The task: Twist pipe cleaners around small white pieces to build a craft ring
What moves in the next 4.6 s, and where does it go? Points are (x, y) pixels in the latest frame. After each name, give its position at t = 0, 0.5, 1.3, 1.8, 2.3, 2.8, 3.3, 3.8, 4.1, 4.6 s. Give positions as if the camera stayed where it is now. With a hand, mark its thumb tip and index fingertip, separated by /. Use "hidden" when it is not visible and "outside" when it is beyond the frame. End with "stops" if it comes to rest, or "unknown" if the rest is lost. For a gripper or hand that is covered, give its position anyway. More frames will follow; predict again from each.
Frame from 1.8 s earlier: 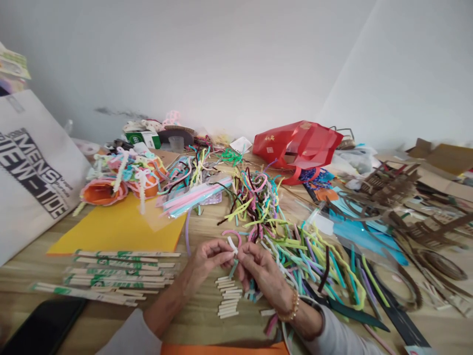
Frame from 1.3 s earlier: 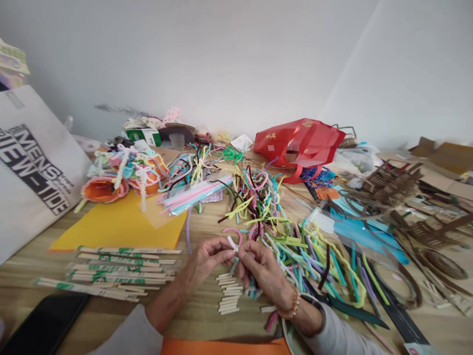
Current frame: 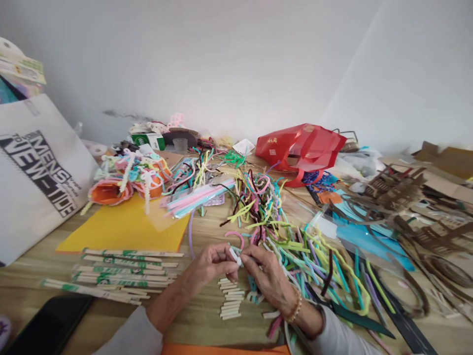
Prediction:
white pipe cleaner: (235, 255) (236, 250) (238, 251) (239, 255) (239, 251) (230, 226) (230, 228) (231, 230) (234, 233) (240, 251)
short white stick: hidden hidden hidden hidden hidden (226, 238) (226, 241) (227, 243) (229, 244) (238, 251)
left hand: (240, 267)/(237, 267) (241, 258)/(236, 264) (241, 259)/(240, 261) (239, 257)/(241, 264) (242, 255)/(247, 250) (226, 232)/(225, 233) (227, 234)/(226, 236) (227, 237)/(227, 238) (230, 239)/(231, 240) (241, 254)/(242, 253)
right hand: (242, 259)/(241, 269) (242, 264)/(239, 272) (243, 255)/(244, 268) (243, 254)/(249, 269) (246, 249)/(248, 262) (245, 261)/(243, 259) (248, 263)/(247, 259) (248, 259)/(247, 258) (246, 256)/(245, 258) (244, 253)/(246, 261)

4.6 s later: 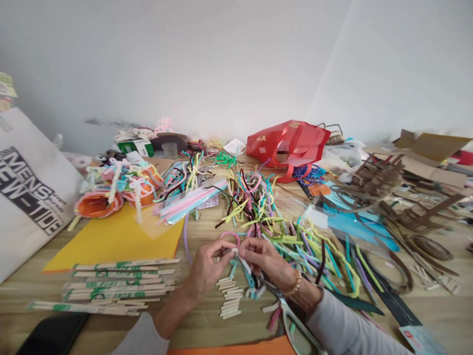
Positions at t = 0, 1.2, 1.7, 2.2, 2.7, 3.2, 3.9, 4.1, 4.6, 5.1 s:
white pipe cleaner: (235, 250) (237, 250) (236, 252) (236, 252) (236, 256) (232, 261) (236, 250) stops
left hand: (236, 254)/(237, 252) (235, 253)/(235, 258) (236, 256)/(236, 264) (236, 253)/(235, 265) (236, 250)/(235, 268) (235, 252)/(232, 270) (236, 259)/(234, 267) (232, 256)/(230, 265) (235, 250)/(233, 265) (238, 251)/(233, 268)

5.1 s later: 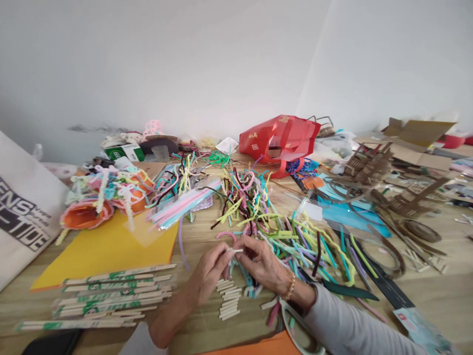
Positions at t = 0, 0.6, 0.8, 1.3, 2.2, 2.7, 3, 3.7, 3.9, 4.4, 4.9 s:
white pipe cleaner: (231, 252) (225, 270) (229, 263) (230, 259) (230, 260) (230, 259) (232, 251) (225, 247) (227, 246) (229, 250) (231, 252)
short white stick: hidden hidden hidden hidden hidden hidden (225, 253) (221, 244) (225, 245) (227, 248) hidden
short white stick: (237, 250) (235, 265) (236, 258) (236, 255) (234, 264) (233, 256) (232, 251) (228, 251) (228, 250) (230, 250) hidden
left hand: (233, 252)/(229, 269) (230, 262)/(222, 278) (232, 258)/(228, 274) (233, 258)/(229, 259) (231, 264)/(231, 268) (230, 264)/(230, 270) (232, 253)/(228, 258) (224, 245)/(222, 245) (226, 247)/(225, 247) (230, 250)/(229, 252) (233, 252)/(231, 258)
right hand: (237, 256)/(234, 257) (234, 260)/(231, 265) (235, 257)/(233, 260) (235, 256)/(235, 259) (234, 261)/(234, 264) (234, 261)/(236, 267) (239, 245)/(240, 255) (241, 254)/(240, 256) (241, 251)/(237, 254) (239, 255)/(236, 257) (235, 256)/(234, 259)

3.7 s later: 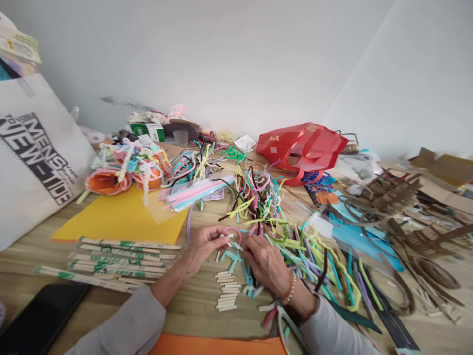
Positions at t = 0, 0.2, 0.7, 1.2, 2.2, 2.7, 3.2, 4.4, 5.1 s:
white pipe cleaner: (233, 241) (235, 240) (237, 244) (238, 247) (239, 250) (241, 248) (242, 251) (242, 250) (238, 251)
short white stick: hidden hidden (235, 250) (235, 255) (238, 256) (238, 254) (240, 258) hidden hidden
left hand: (233, 239)/(230, 238) (235, 241)/(232, 241) (239, 245)/(236, 246) (241, 247)/(238, 253) (241, 248)/(237, 256) (242, 245)/(238, 254) (240, 253)/(239, 260) (239, 253)/(241, 258) (241, 255)/(235, 262)
right hand: (246, 252)/(245, 254) (248, 249)/(244, 251) (246, 252)/(242, 253) (242, 252)/(241, 254) (243, 251)/(242, 256) (246, 246)/(243, 256) (244, 252)/(245, 258) (244, 256)/(245, 261) (243, 259)/(239, 261)

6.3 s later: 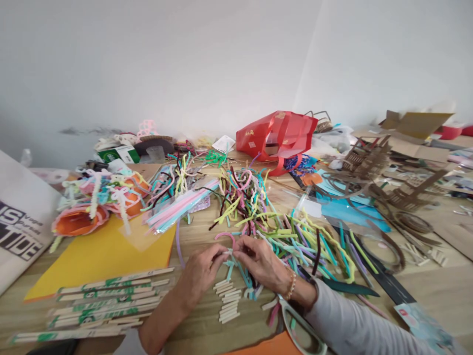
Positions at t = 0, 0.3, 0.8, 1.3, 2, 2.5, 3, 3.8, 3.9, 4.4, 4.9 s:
short white stick: (233, 257) (233, 253) (233, 246) (232, 254) (234, 257) (231, 260) (232, 255) hidden hidden hidden hidden
left hand: (229, 258)/(231, 259) (229, 252)/(229, 260) (229, 250)/(227, 257) (226, 254)/(225, 261) (229, 253)/(225, 267) (230, 254)/(228, 272) (227, 252)/(227, 265) (230, 256)/(230, 265) (230, 256)/(230, 264) (230, 258)/(230, 265) (230, 254)/(232, 259)

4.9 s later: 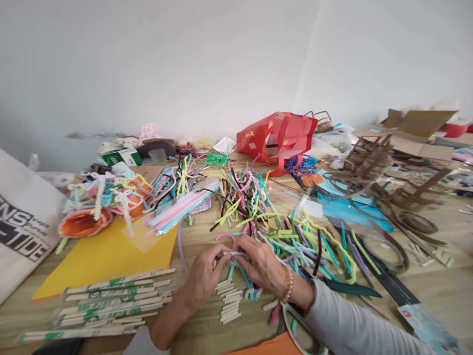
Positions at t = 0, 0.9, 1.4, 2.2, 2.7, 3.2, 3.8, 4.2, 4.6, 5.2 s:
white pipe cleaner: (231, 254) (232, 255) (234, 259) (234, 265) (231, 257) (233, 254) (229, 252) (233, 251) (233, 250) (234, 256)
left hand: (231, 254)/(233, 260) (229, 250)/(230, 263) (231, 258)/(233, 267) (235, 265)/(231, 270) (231, 259)/(236, 261) stops
right hand: (235, 256)/(235, 256) (231, 259)/(235, 263) (235, 262)/(238, 269) (235, 265)/(239, 269) (237, 256)/(239, 263) (234, 253)/(236, 258) (236, 249)/(241, 257) (236, 248)/(241, 254) (238, 250)/(240, 253) (237, 256)/(238, 261)

